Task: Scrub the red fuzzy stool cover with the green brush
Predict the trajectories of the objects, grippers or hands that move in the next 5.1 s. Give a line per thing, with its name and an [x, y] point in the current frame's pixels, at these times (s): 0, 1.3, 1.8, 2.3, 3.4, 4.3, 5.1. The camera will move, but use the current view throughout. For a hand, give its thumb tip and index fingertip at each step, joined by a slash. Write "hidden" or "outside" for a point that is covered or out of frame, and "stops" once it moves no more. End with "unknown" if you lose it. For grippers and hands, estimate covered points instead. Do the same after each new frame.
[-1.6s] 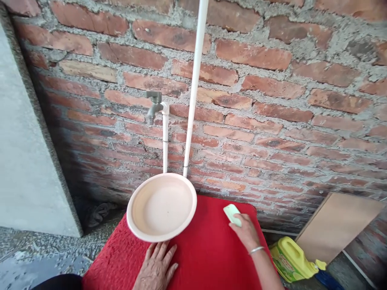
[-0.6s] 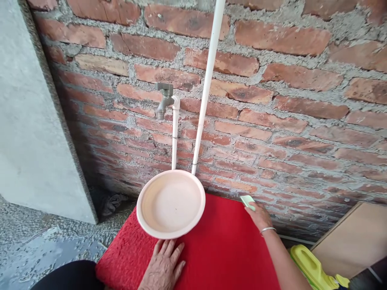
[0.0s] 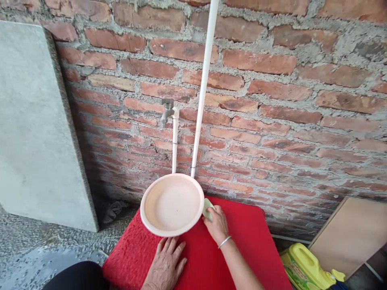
green scrub brush: [208, 209] [253, 230] [214, 232] [294, 262] [242, 233] [225, 219] [238, 243]
right hand: [207, 217]/[207, 212] [246, 241]/[252, 233] [209, 247]/[213, 235] [286, 267]/[284, 259] [239, 241]/[240, 235] [226, 229]/[226, 223] [238, 252]/[238, 244]

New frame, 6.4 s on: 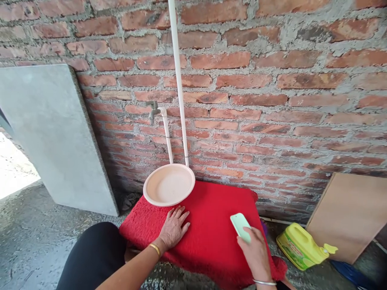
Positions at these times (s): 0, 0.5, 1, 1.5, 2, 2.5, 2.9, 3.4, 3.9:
green scrub brush: [242, 228] [233, 220] [238, 221] [231, 219] [215, 220] [260, 227] [203, 212] [241, 218] [242, 214]
right hand: [241, 235]/[242, 229] [232, 228]/[235, 219] [235, 226]/[238, 222] [227, 224]/[231, 221] [215, 229]/[215, 221] [255, 230]/[259, 227] [204, 219]/[204, 213] [231, 219]/[235, 216] [238, 219]/[242, 216]

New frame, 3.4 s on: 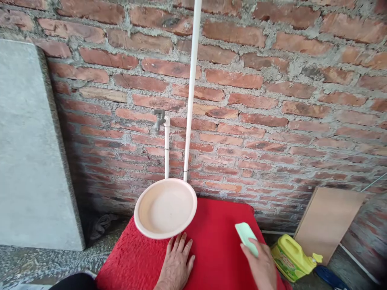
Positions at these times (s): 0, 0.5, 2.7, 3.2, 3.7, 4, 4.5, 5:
green scrub brush: [247, 239] [246, 234] [218, 249] [257, 262] [288, 280] [228, 260] [251, 255] [206, 252]
left hand: [188, 254]/[192, 240] [188, 255]/[192, 241] [187, 253]/[191, 241] [186, 253]/[190, 241] [187, 252]/[191, 241] [178, 252]/[184, 240] [179, 253]/[183, 242] [167, 253]/[178, 241]
right hand: [238, 242]/[240, 237] [243, 240]/[245, 235] [222, 263]/[220, 252] [257, 276]/[257, 268] outside/[282, 282] [229, 275]/[229, 267] [246, 259]/[249, 254] [207, 266]/[208, 258]

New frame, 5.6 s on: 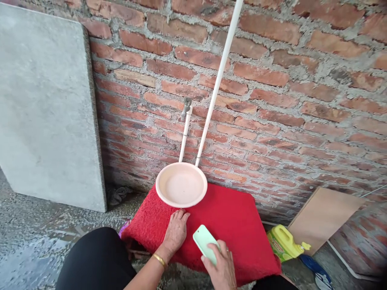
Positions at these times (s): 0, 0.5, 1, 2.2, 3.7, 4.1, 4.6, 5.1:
green scrub brush: [206, 245] [227, 249] hidden [242, 254] hidden [218, 245] [238, 246] [252, 249]
right hand: [207, 253]/[209, 246] [228, 261]/[231, 254] unknown

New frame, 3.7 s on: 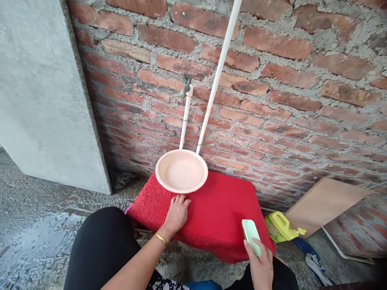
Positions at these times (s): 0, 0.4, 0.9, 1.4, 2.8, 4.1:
green scrub brush: hidden [216, 228] [236, 230] [249, 233] [238, 231] [212, 217]

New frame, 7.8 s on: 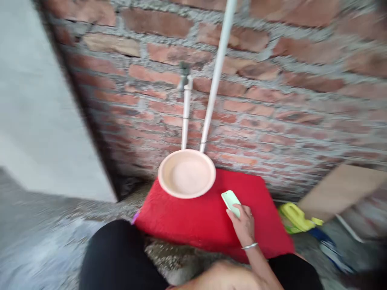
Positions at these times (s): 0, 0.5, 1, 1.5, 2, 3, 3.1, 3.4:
green scrub brush: [232, 204] [225, 200] [219, 198] [220, 186] [219, 179] [231, 177] [220, 177] [226, 177]
right hand: [230, 208]/[232, 206] [221, 210]/[227, 204] [214, 209]/[220, 202] [219, 193]/[221, 188] [218, 185]/[220, 181] [228, 181]/[231, 179] [218, 181]/[220, 178] [224, 183]/[226, 179]

